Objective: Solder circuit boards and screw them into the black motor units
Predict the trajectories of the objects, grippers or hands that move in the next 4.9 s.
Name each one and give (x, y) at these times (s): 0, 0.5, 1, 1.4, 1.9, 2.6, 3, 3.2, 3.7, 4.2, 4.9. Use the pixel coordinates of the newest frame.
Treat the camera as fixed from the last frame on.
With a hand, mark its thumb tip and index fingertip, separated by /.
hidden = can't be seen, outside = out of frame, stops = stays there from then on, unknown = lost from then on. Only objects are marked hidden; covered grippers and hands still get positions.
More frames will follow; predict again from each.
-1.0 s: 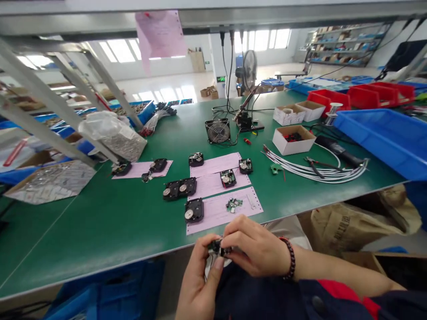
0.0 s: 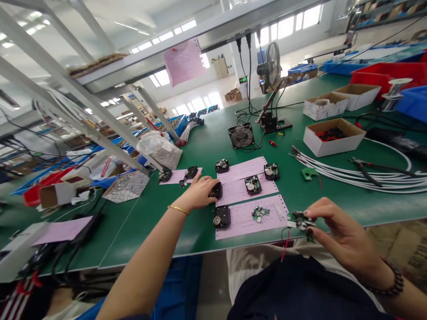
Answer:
green circuit board with red wire: (300, 223) (346, 206) (323, 210) (323, 208) (321, 208) (323, 208) (239, 176) (232, 182) stops
black motor unit: (215, 190) (322, 214) (322, 212) (323, 213) (323, 213) (322, 212) (237, 178) (231, 184) (234, 184) stops
green circuit board with red wire: (309, 173) (309, 173) (309, 173) (309, 173) (309, 173) (309, 173) (309, 173) (309, 173) (309, 173) (319, 189) (312, 244)
left hand: (213, 197)/(220, 182) (320, 231)/(314, 191) (324, 228)/(308, 180) (322, 228)/(316, 200) (322, 227)/(317, 199) (324, 229)/(322, 207) (242, 188)/(239, 174) (234, 190)/(230, 176) (221, 189)/(219, 177) (276, 225)/(280, 213) (309, 251)/(302, 230)
right hand: (311, 226)/(308, 220) (350, 205)/(343, 198) (331, 209)/(322, 205) (327, 205)/(321, 202) (325, 206)/(318, 200) (340, 220)/(331, 215) (354, 212)/(341, 205) (352, 212)/(340, 204) (317, 183)/(307, 170) (327, 198)/(314, 173) (316, 260)/(305, 235)

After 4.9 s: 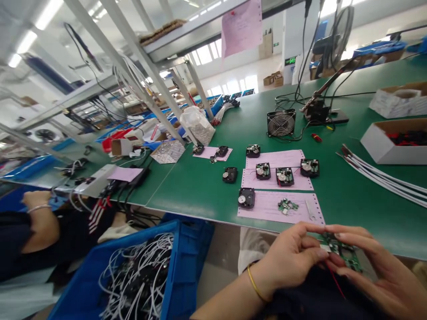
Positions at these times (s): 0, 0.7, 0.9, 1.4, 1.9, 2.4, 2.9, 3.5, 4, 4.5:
green circuit board with red wire: (340, 250) (319, 248) (320, 249) (322, 251) (323, 252) (322, 252) (321, 251) (325, 254) (330, 254) (329, 254)
left hand: (338, 254)/(330, 233) (317, 251)/(315, 236) (318, 251)/(315, 236) (319, 252)/(317, 238) (319, 252)/(317, 238) (318, 252)/(316, 238) (319, 251)/(318, 238) (321, 256)/(321, 240) (326, 259)/(323, 241) (323, 254)/(322, 236)
right hand: (340, 266)/(334, 239) (327, 264)/(321, 238) (327, 266)/(322, 239) (328, 268)/(323, 241) (325, 268)/(323, 242) (325, 270)/(322, 242) (322, 270)/(320, 243) (330, 281)/(322, 245) (336, 274)/(329, 243) (332, 267)/(325, 239)

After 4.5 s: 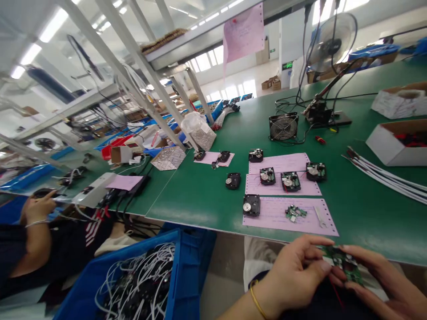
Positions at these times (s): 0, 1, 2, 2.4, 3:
green circuit board with red wire: (342, 263) (333, 257) (330, 256) (266, 219) (218, 194)
left hand: (337, 265)/(333, 243) (324, 259)/(324, 240) (325, 260)/(322, 242) (261, 221)/(256, 206) (216, 196)/(212, 189)
right hand: (345, 277)/(336, 246) (341, 282)/(334, 245) (337, 283)/(327, 242) (346, 214)/(334, 193) (311, 188)/(294, 163)

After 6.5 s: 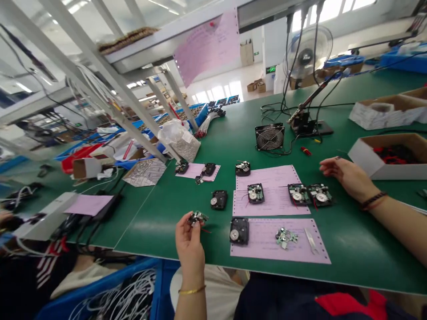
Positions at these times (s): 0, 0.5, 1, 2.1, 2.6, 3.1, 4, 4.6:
green circuit board with red wire: (197, 219) (191, 220) (191, 219) (195, 220) (196, 220) (198, 210) (170, 265) hidden
left hand: (197, 221)/(190, 214) (193, 221)/(184, 214) (192, 221)/(184, 213) (195, 222)/(187, 213) (195, 221)/(188, 213) (200, 212)/(193, 204) (164, 272)/(171, 256) unknown
right hand: (330, 156)/(321, 165) (323, 157)/(319, 167) (319, 159)/(315, 167) (310, 167)/(309, 175) (310, 168)/(308, 176) (317, 157)/(315, 165) (83, 198)/(96, 209) unknown

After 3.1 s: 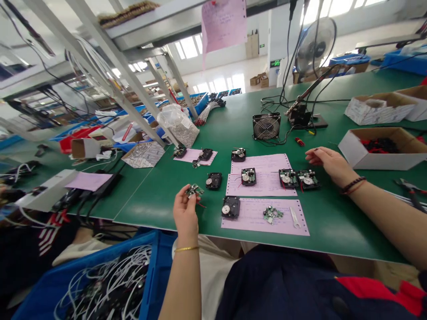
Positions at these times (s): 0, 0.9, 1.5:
green circuit board with red wire: (195, 191) (166, 236) hidden
left hand: (196, 193)/(190, 186) (160, 240)/(168, 229) unknown
right hand: (311, 148)/(308, 156) (91, 161)/(101, 172) outside

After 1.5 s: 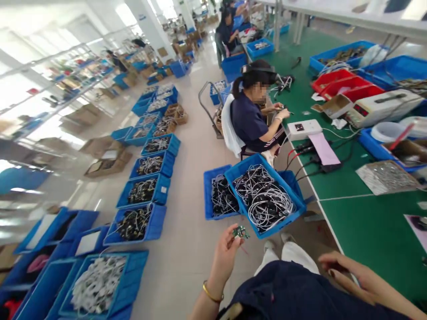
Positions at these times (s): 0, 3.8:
green circuit board with red wire: (241, 233) (204, 82)
left hand: (243, 238)/(240, 226) (205, 82)/(205, 82)
right hand: (330, 271)/(317, 265) (217, 82)/(217, 86)

